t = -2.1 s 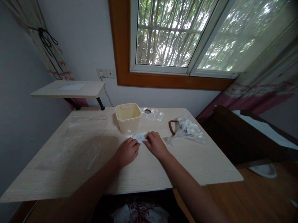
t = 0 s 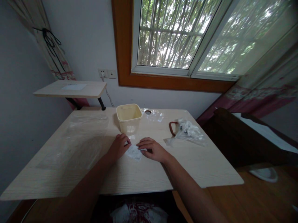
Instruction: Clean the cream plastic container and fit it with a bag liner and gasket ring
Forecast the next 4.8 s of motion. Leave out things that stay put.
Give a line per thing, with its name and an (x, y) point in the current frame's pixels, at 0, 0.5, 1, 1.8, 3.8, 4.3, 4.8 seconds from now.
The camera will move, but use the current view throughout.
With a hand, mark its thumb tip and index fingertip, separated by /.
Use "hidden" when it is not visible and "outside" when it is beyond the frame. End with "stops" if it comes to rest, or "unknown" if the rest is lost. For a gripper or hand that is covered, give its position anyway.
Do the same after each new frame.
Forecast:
small white folded wipe: (134, 152) (122, 146) (89, 131) (88, 131) (81, 138) stops
large clear plastic bag liner: (76, 143) (76, 143) (76, 143) (77, 144) hidden hidden (152, 151)
cream plastic container: (129, 118) (129, 118) (129, 118) (129, 118) (133, 118) stops
left hand: (130, 144)/(130, 144) (118, 139)/(117, 137) (82, 130)/(80, 128) (80, 131)/(79, 128) (124, 113)/(125, 109) (125, 130)/(124, 131) (125, 136)/(125, 137)
right hand: (142, 152)/(137, 150) (144, 145)/(140, 145) (126, 158)/(120, 154) (101, 156)/(101, 155) unknown

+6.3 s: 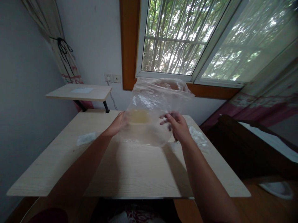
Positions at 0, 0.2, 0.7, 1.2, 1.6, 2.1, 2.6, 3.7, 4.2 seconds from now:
large clear plastic bag liner: (150, 111) (146, 121) (141, 132) (142, 135) (139, 139) (140, 141) (141, 138) (142, 139) (140, 142)
left hand: (132, 117)/(133, 114) (127, 114)/(128, 112) (129, 126)/(133, 120) (129, 133)/(133, 134) (128, 139)/(129, 142) (130, 142)/(130, 139) (135, 148)/(139, 126) (128, 131)/(122, 127) (127, 135)/(124, 140)
right hand: (167, 115)/(166, 116) (162, 121)/(162, 122) (152, 135)/(151, 137) (158, 142)/(158, 130) (145, 141)/(147, 142) (150, 153)/(143, 127) (149, 146)/(146, 124) (159, 133)/(159, 136) (155, 132)/(157, 138)

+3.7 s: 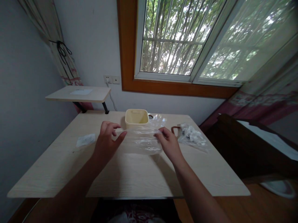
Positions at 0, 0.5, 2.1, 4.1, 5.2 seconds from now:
large clear plastic bag liner: (139, 139) (137, 142) (137, 141) (134, 109) (138, 112)
left hand: (125, 132)/(120, 128) (125, 135)/(122, 140) (122, 130)/(124, 132) unknown
right hand: (156, 133)/(157, 136) (152, 132)/(154, 138) (151, 136)/(151, 140) (148, 103)/(142, 108) (151, 109)/(148, 112)

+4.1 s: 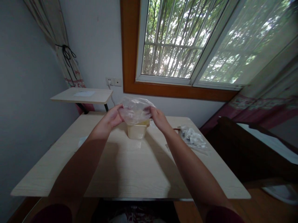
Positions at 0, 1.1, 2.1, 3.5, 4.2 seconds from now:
large clear plastic bag liner: (136, 111) (140, 114) (140, 113) (139, 121) (140, 120)
right hand: (150, 106)/(144, 110) (152, 111)/(149, 114) (153, 118)/(157, 112) (152, 128)/(153, 117) (153, 125)/(151, 118)

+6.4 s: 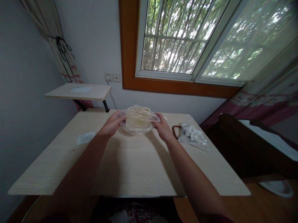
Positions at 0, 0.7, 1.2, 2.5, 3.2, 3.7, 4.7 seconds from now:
left hand: (128, 116)/(127, 113) (128, 122)/(126, 118) (129, 123)/(128, 120) (129, 121)/(127, 117) (129, 121)/(137, 114) (128, 121)/(132, 111) (125, 117)/(129, 111)
right hand: (151, 120)/(152, 115) (149, 125)/(150, 115) (153, 116)/(150, 115) (141, 133)/(143, 112) (141, 128)/(143, 111) (143, 128)/(145, 110) (150, 134)/(148, 132)

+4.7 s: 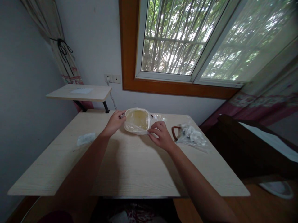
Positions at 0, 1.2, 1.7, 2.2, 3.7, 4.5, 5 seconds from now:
large clear plastic bag liner: (137, 121) (138, 120) (139, 121) (139, 122) (138, 129) stops
cream plastic container: (137, 121) (138, 121) (139, 121) (139, 123) (138, 129) stops
left hand: (125, 117)/(128, 111) (131, 132)/(134, 123) (126, 131)/(127, 132) (134, 132)/(134, 132) (129, 121)/(135, 117) (134, 121)/(136, 118) (131, 120)/(134, 120)
right hand: (149, 134)/(147, 132) (148, 122)/(150, 120) (149, 122)/(151, 120) (148, 124)/(149, 123) (148, 135)/(149, 128) (148, 134)/(148, 128) (147, 133)/(149, 123)

